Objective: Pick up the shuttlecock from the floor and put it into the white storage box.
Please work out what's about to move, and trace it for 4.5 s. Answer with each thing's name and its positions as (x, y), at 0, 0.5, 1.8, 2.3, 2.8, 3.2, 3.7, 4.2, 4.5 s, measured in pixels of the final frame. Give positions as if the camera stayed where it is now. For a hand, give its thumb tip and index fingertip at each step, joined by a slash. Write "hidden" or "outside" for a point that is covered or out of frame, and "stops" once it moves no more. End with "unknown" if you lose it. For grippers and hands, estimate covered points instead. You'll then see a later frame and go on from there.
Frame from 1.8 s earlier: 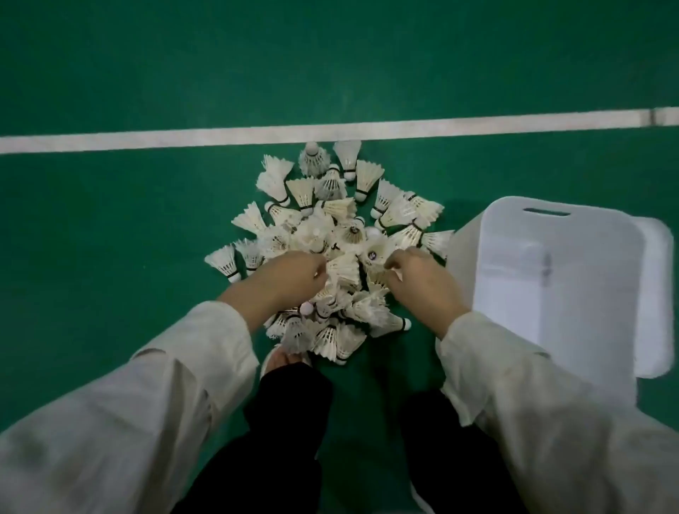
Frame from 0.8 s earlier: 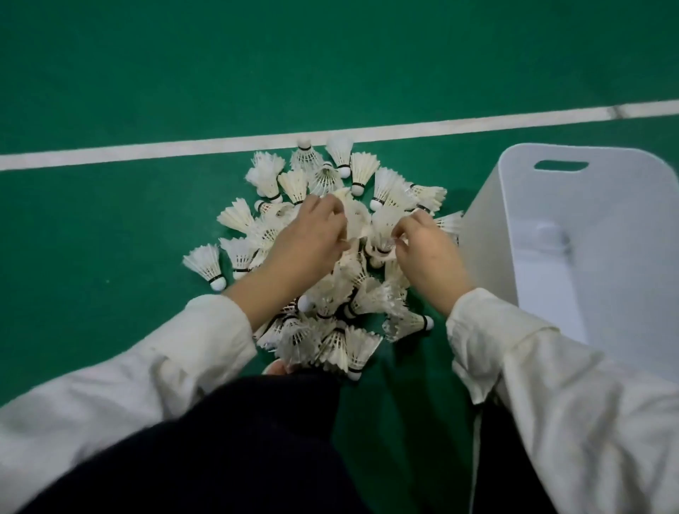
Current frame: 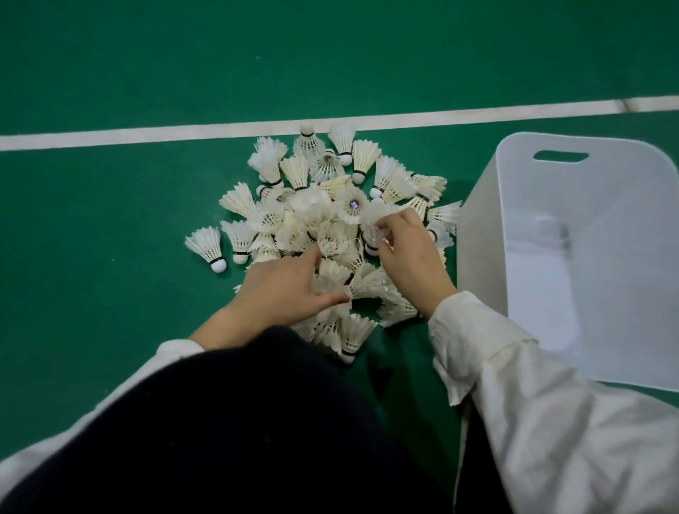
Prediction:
white feather shuttlecock: (376, 225) (385, 236) (649, 155) (531, 227) (479, 239) (481, 209) (491, 208) (503, 207) (511, 206)
white feather shuttlecock: hidden hidden (572, 167) (526, 258) (486, 269) (522, 250) (516, 222) (546, 222) (507, 227)
white feather shuttlecock: hidden hidden (488, 204) (504, 277) (467, 286) (503, 278) (507, 249) (570, 191) (544, 231)
left hand: (354, 288)/(316, 259) (361, 334)/(391, 301) (613, 120)/(588, 134) (539, 224)/(527, 231) (493, 236)/(486, 249) (536, 232)/(527, 240) (532, 205)/(522, 215) (585, 194)/(552, 187) (531, 245)/(523, 250)
right hand: (380, 234)/(375, 219) (394, 252)/(388, 235) outside/(666, 122) (547, 227)/(542, 231) (492, 237)/(489, 239) (493, 215)/(489, 214) (530, 206)/(510, 177) (555, 226)/(571, 225) (499, 212)/(500, 219)

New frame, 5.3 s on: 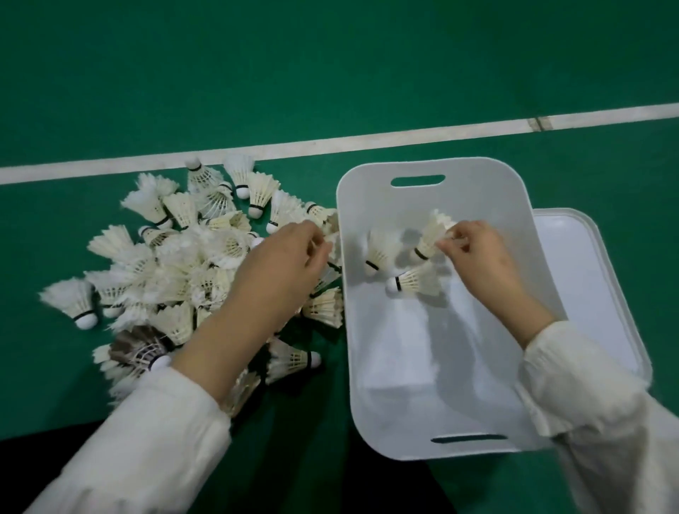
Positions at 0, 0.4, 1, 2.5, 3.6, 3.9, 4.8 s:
white feather shuttlecock: (433, 235) (400, 244) hidden (381, 251) (381, 251) (381, 251) hidden
cream feather shuttlecock: hidden hidden hidden (240, 271) (232, 262) (239, 274) (435, 242)
white feather shuttlecock: hidden hidden hidden (193, 322) (186, 379) (234, 395) (364, 293)
left hand: (331, 239)/(324, 238) (300, 281)/(295, 286) (215, 330)/(217, 330) (186, 286)/(184, 293) (199, 295)/(195, 295) (249, 320)/(241, 312) (391, 215)/(388, 225)
right hand: (441, 239)/(444, 243) (410, 244)/(411, 243) (268, 277)/(261, 263) (240, 274)/(243, 258) (233, 267)/(234, 265) (236, 256)/(239, 258) (451, 248)/(446, 252)

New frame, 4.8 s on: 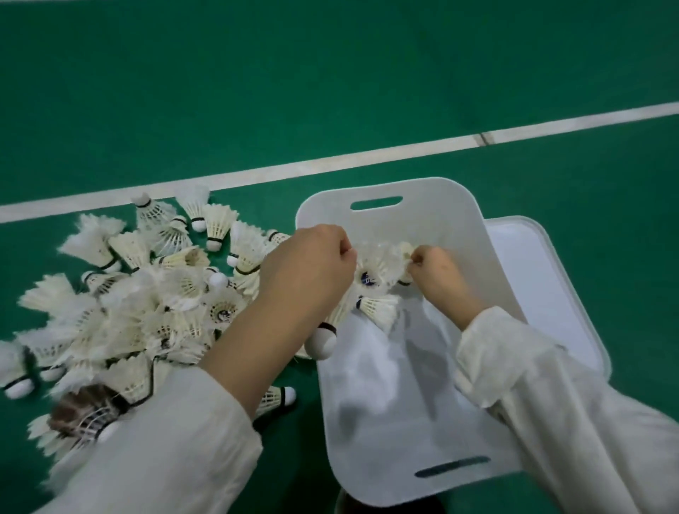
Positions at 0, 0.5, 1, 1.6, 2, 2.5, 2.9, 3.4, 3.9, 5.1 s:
white feather shuttlecock: (372, 270) (379, 280) (436, 291) (410, 276) (372, 276) (372, 276) hidden hidden hidden hidden
white feather shuttlecock: (330, 326) (334, 338) (374, 284) (371, 306) (404, 291) (383, 295) (352, 308) hidden hidden hidden
white feather shuttlecock: hidden hidden hidden hidden hidden hidden hidden hidden (43, 321) (59, 319)
left hand: (350, 242)/(349, 252) (359, 252)/(356, 261) (391, 294)/(375, 278) (368, 302)/(370, 299) (353, 279)/(354, 263) (263, 307)/(259, 313) (194, 289)/(187, 299) (105, 336)/(123, 328) (127, 358)/(123, 356) (42, 329)/(56, 323)
right hand: (414, 265)/(411, 269) (423, 275)/(410, 229) (441, 290)/(447, 301) (414, 288)/(413, 253) (414, 300)/(420, 302) (396, 293)/(395, 290) (313, 250)/(308, 242) (192, 327)/(202, 316) (170, 321)/(187, 316) (109, 349)/(118, 357)

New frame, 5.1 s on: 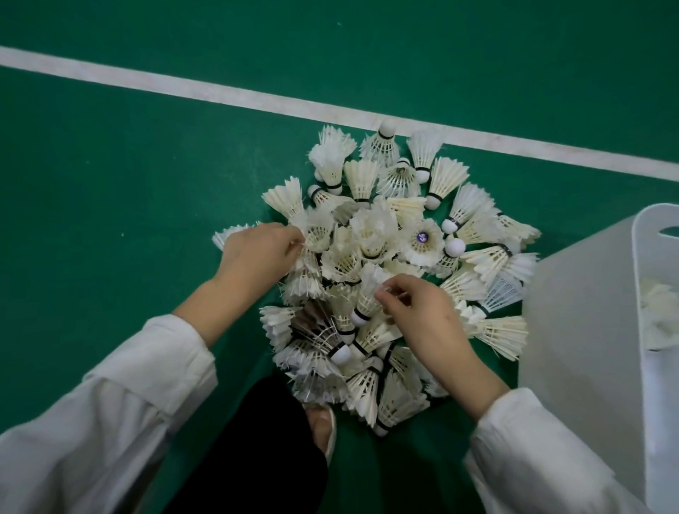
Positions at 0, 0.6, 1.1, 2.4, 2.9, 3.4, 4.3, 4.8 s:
white feather shuttlecock: (370, 293) (582, 167) outside hidden (662, 359) hidden hidden hidden
white feather shuttlecock: (312, 230) (534, 143) outside (678, 365) (558, 325) hidden hidden hidden
white feather shuttlecock: hidden hidden hidden outside (647, 346) outside (591, 350) hidden
left hand: (303, 235)/(304, 232) (540, 119)/(498, 128) outside outside (629, 373)/(646, 367) outside (535, 349)/(515, 345) (547, 254)/(511, 250)
right hand: (378, 284)/(376, 293) (622, 155)/(596, 166) outside outside (583, 336)/(571, 334) outside (608, 363)/(589, 324) (627, 253)/(594, 245)

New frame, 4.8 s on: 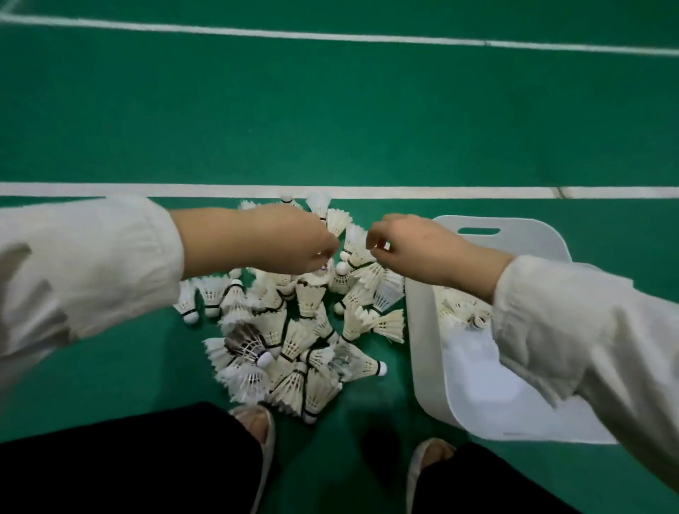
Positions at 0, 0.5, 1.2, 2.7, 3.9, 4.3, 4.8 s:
white feather shuttlecock: (317, 269) (311, 269) (306, 269) (550, 281) hidden (548, 329) (548, 329)
white feather shuttlecock: hidden hidden (246, 282) (498, 246) (506, 345) (508, 355) (495, 343)
white feather shuttlecock: hidden (258, 288) hidden (438, 296) (470, 389) (496, 337) (485, 343)
left hand: (331, 251)/(323, 254) (263, 287)/(255, 288) (238, 281)/(232, 283) (490, 237)/(481, 244) (501, 342)/(501, 337) (508, 331)/(480, 314) (480, 344)/(479, 343)
right hand: (370, 243)/(366, 243) (323, 282)/(312, 269) (306, 277)/(309, 279) (558, 282)/(553, 286) (514, 362)/(500, 331) (520, 360)/(519, 363) (508, 355)/(496, 339)

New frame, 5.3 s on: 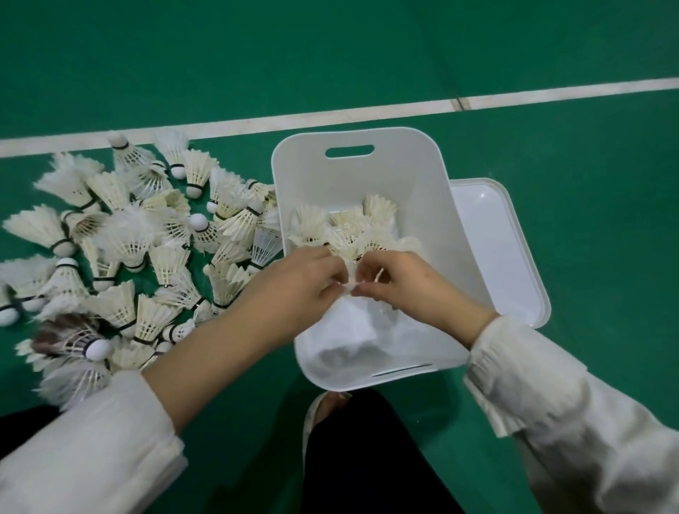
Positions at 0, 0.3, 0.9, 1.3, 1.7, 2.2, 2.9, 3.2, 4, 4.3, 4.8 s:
white feather shuttlecock: (350, 276) (352, 279) (328, 277) hidden hidden hidden hidden hidden hidden hidden hidden
cream feather shuttlecock: hidden hidden hidden (152, 317) (152, 317) (119, 301) (83, 256) (56, 222) (411, 287) (411, 278) (422, 318)
bright white shuttlecock: hidden (24, 280) (24, 280) (24, 280) (24, 280) (24, 280) (28, 265) (6, 207) (341, 250) (351, 280) (357, 284)
white feather shuttlecock: (115, 306) (115, 306) (115, 306) (115, 306) (115, 306) (69, 319) outside outside (285, 338) (296, 360) (296, 358)
left hand: (346, 279)/(348, 274) (276, 236)/(273, 237) (206, 243)/(200, 247) (61, 245)/(67, 247) (62, 297)/(69, 280) (54, 281)/(59, 284) outside/(1, 269) outside (328, 249)/(332, 256) (342, 274)/(346, 276) (349, 277)/(351, 281)
right hand: (350, 288)/(356, 282) (362, 280)/(367, 279) (325, 238)/(326, 236) (177, 248)/(178, 237) (145, 300)/(136, 284) (117, 291)/(127, 278) (88, 269)/(90, 270) (70, 233)/(75, 232) (419, 294)/(421, 296) (417, 284)/(415, 281) (393, 278)/(386, 253)

